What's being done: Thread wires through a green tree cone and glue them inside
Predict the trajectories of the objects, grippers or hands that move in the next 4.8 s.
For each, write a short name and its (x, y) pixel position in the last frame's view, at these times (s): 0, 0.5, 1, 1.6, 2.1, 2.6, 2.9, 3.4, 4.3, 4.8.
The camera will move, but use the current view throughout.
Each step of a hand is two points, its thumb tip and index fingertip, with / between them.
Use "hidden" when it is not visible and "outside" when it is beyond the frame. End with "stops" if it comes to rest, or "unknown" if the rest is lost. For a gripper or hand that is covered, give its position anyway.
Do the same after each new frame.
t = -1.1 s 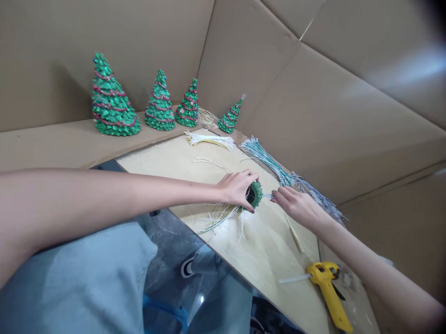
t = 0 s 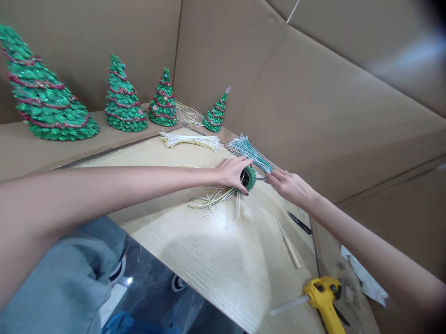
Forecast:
black-handled thread snips with silver blades: (268, 179) (269, 181) (268, 183) (271, 189) (264, 186) (266, 183) (266, 192) (263, 184) (264, 190) (269, 192)
right hand: (268, 181)/(267, 186) (260, 180)/(270, 192) (273, 186)/(270, 191) (269, 187)/(269, 198) (273, 190)/(265, 192) (265, 185)/(267, 195) (265, 190)/(263, 199) (266, 187)/(262, 193) (266, 195)/(265, 201) unknown

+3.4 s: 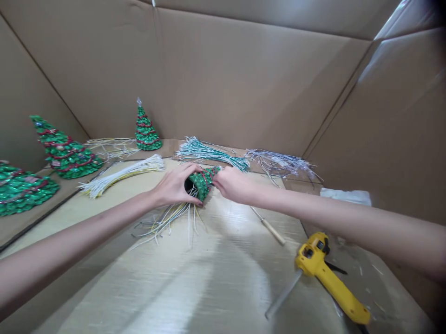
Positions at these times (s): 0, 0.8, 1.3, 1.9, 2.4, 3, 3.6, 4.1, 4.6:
small green tree cone with wires: (203, 183) (202, 184) (202, 184) (206, 187) (210, 189) (212, 191) (214, 192) stops
black-handled thread snips with silver blades: (215, 183) (216, 190) (222, 189) (230, 187) (224, 200) (221, 202) (223, 205) (225, 205) (226, 200)
left hand: (205, 205)/(204, 174) (203, 206)/(205, 175) (198, 205)/(204, 174) (196, 208)/(207, 178) (197, 210)/(212, 181) (202, 214)/(214, 182) (205, 215)/(217, 184) (213, 212)/(221, 182) (213, 212)/(220, 183)
right hand: (219, 184)/(219, 193) (222, 193)/(221, 202) unknown

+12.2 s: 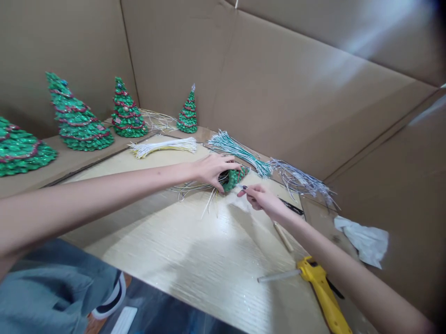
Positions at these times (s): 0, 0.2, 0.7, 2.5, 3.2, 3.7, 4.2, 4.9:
small green tree cone with wires: (233, 177) (233, 177) (232, 176) (227, 184) (216, 182) (214, 175) (214, 173) (218, 175)
black-handled thread snips with silver blades: (245, 188) (244, 188) (245, 190) hidden (241, 198) (304, 180) (280, 180) (287, 180)
left hand: (226, 194)/(241, 170) (226, 194)/(240, 170) (225, 193)/(240, 170) (217, 200)/(234, 177) (212, 201)/(221, 170) (215, 193)/(219, 164) (216, 191)/(218, 163) (219, 192)/(223, 163)
right hand: (241, 188)/(240, 196) (244, 193)/(243, 195) (236, 186)/(232, 191) unknown

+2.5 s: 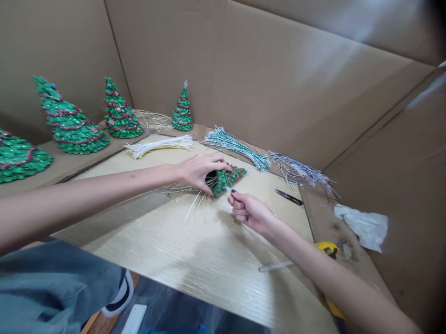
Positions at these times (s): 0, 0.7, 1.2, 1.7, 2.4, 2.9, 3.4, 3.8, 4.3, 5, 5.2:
small green tree cone with wires: (224, 179) (214, 178) (211, 171) (211, 169) (216, 170) (219, 168) (219, 169) (220, 169) (219, 169) (222, 190) (223, 190)
black-handled thread snips with silver blades: hidden (240, 191) (303, 171) (279, 172) (286, 171) (282, 174) (278, 176) (301, 169) (371, 145) (252, 189) (245, 194)
left hand: (216, 195)/(232, 172) (211, 197)/(218, 166) (213, 189)/(215, 159) (214, 187)/(215, 158) (218, 187)/(220, 159) (220, 186)/(221, 158) (221, 187)/(222, 159) (221, 187)/(223, 159) (221, 188)/(225, 160) (207, 210)/(229, 179) (205, 212)/(230, 180)

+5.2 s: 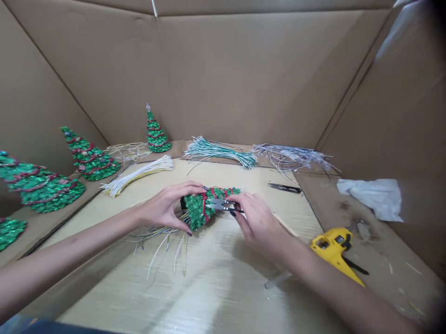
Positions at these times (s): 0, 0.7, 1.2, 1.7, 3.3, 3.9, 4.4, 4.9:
black-handled thread snips with silver blades: (226, 205) (219, 219) (219, 220) (230, 220) (227, 218) (220, 208) (225, 215) (221, 208)
left hand: (191, 235)/(207, 193) (190, 237)/(207, 195) (192, 237)/(208, 195) (198, 239)/(212, 196) (205, 232)/(214, 194) stops
right hand: (235, 210)/(226, 203) (230, 222)/(221, 220) (232, 222)/(222, 221) (235, 225)/(223, 222) (224, 220)/(227, 226) (218, 211)/(226, 223) (217, 209)/(220, 223) (224, 210)/(229, 220)

